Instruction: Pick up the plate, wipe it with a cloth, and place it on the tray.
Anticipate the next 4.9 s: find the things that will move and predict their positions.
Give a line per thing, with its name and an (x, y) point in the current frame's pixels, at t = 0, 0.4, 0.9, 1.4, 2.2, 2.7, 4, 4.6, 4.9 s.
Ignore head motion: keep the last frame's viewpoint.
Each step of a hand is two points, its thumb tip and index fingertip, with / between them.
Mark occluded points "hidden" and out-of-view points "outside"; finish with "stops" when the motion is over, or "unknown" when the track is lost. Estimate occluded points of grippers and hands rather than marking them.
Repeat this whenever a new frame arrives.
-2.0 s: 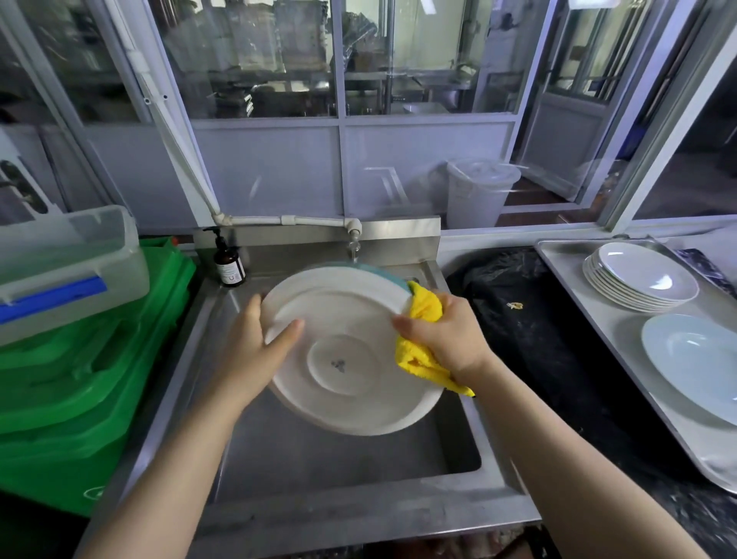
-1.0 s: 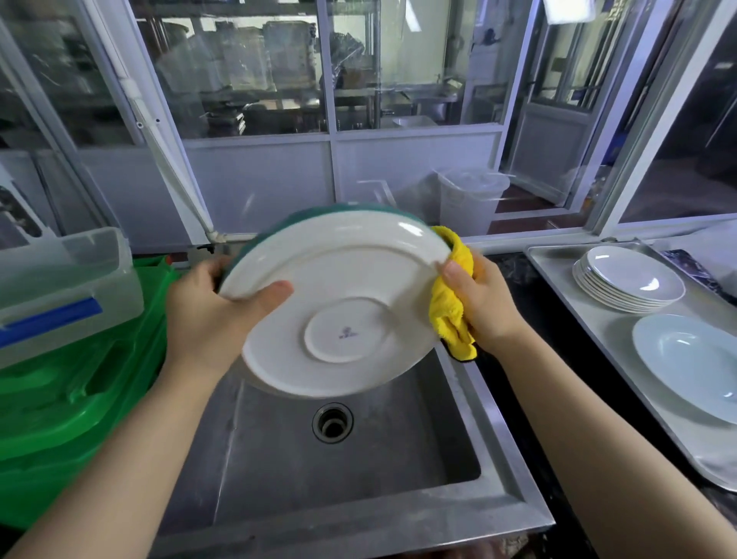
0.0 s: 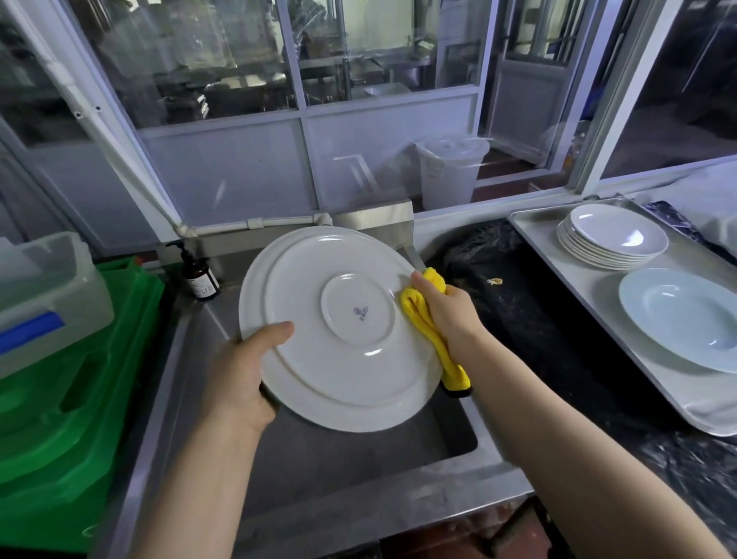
teal and orange plate: (342, 330) (337, 347) (330, 380) (369, 402) (467, 370) (498, 368) (714, 360) (692, 331) (698, 323)
yellow cloth: (433, 328) (411, 341) (362, 376) (488, 448) (486, 435) stops
left hand: (293, 327)/(291, 311) (299, 338)/(294, 332) (322, 370)/(306, 366) (362, 396)/(347, 391) (450, 424)/(442, 416) (468, 436)/(427, 409) (646, 374)/(634, 345) (627, 346)/(625, 323) (641, 341)/(639, 324)
right hand: (414, 270)/(419, 293) (401, 321)/(404, 315) (381, 405)/(364, 367) (492, 417)/(488, 421) (479, 338)/(461, 365) (558, 413)/(530, 376) outside outside outside

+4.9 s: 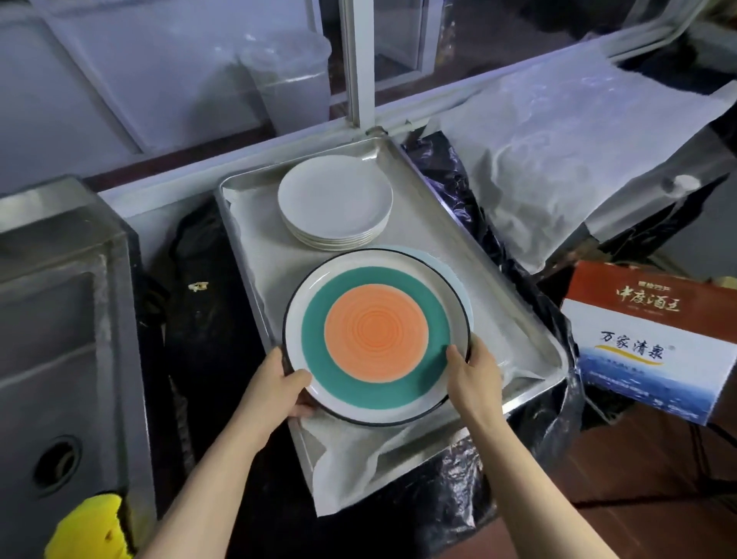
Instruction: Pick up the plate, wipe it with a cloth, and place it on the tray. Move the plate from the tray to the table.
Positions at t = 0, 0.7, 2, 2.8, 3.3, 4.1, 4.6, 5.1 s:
teal and orange plate: (377, 335) (393, 314) (391, 331) outside hidden hidden hidden hidden
left hand: (307, 375)/(308, 351) (329, 355)/(327, 327) (319, 340)/(318, 315) outside unknown
right hand: (452, 346)/(446, 343) (467, 316)/(460, 308) (467, 310)/(468, 273) outside unknown

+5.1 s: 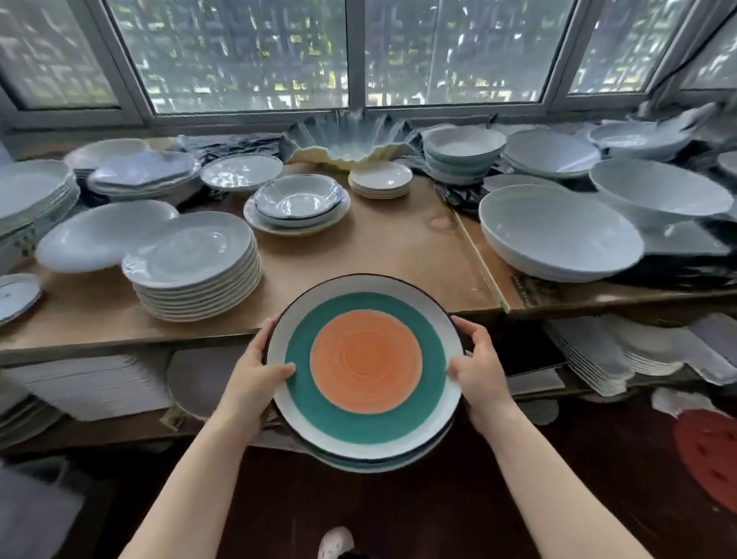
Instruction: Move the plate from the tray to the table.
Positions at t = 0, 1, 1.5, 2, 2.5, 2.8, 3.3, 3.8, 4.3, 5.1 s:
teal and orange plate: (365, 365) (403, 208) (415, 197) (414, 197) (372, 164) hidden hidden hidden hidden hidden
light blue deep plate: (365, 467) (400, 268) (407, 253) (407, 247) (407, 247) hidden hidden hidden hidden hidden
left hand: (292, 369)/(284, 313) (362, 233)/(359, 207) (377, 220)/(379, 199) (356, 212)/(349, 205) (132, 160)/(121, 146) outside unknown
right hand: (446, 361)/(450, 321) (440, 239)/(443, 213) (451, 225)/(457, 203) (433, 226)/(445, 206) (217, 155)/(205, 143) outside unknown

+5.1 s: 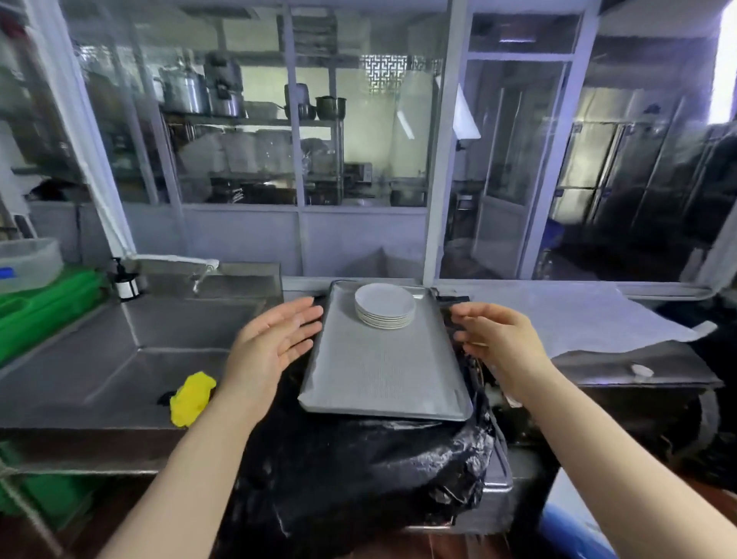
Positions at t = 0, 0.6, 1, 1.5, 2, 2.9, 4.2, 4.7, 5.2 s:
small stack of white plates: (385, 301) (385, 301) (385, 301) (383, 304) (382, 300) (277, 306) hidden hidden hidden
left hand: (297, 319)/(310, 300) (342, 278)/(347, 272) (355, 297)/(350, 290) (363, 304)/(360, 300) (361, 303)/(356, 300) (246, 313)/(238, 291) unknown
right hand: (461, 321)/(452, 314) (422, 300)/(422, 295) (409, 301)/(419, 303) (403, 301)/(406, 302) (399, 292)/(406, 288) (299, 291)/(301, 273) unknown

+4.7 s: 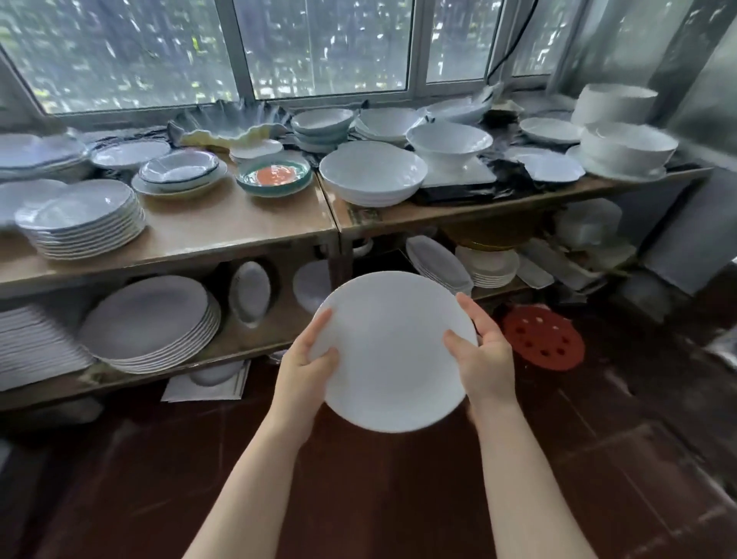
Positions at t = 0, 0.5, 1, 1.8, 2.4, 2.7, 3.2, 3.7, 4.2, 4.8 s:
small stack of white plates: (394, 350) (285, 232) (226, 218) (214, 214) (208, 213) stops
left hand: (333, 353)/(333, 310) (255, 239)/(237, 218) (198, 220)/(189, 205) (192, 225)/(182, 211) (119, 208)/(108, 195) outside unknown
right hand: (446, 331)/(458, 293) (312, 216)/(315, 205) (252, 213)/(254, 207) (234, 208)/(233, 202) (157, 191)/(147, 186) outside unknown

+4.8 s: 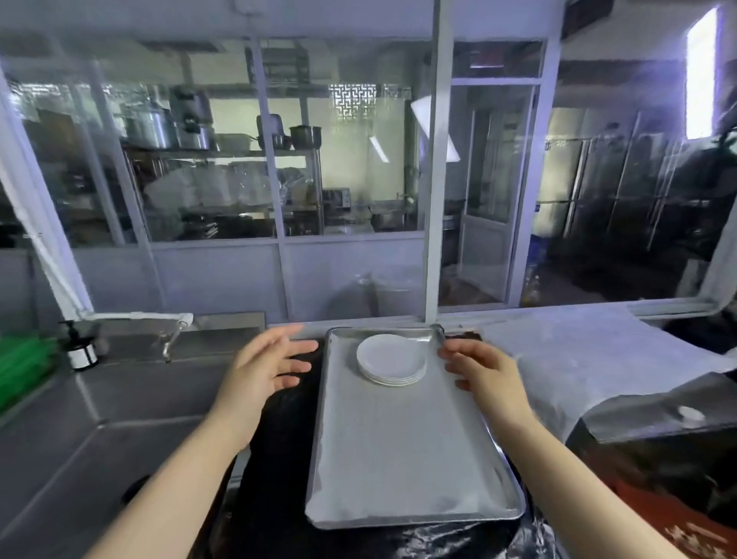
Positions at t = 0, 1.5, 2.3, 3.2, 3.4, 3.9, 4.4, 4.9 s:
small stack of white plates: (391, 358) (389, 360) (397, 332) outside hidden hidden hidden hidden
left hand: (284, 336)/(301, 328) (364, 357)/(360, 343) (367, 333)/(370, 308) (547, 531)/(588, 474) unknown
right hand: (453, 357)/(443, 348) (408, 361)/(413, 344) (425, 338)/(426, 317) outside unknown

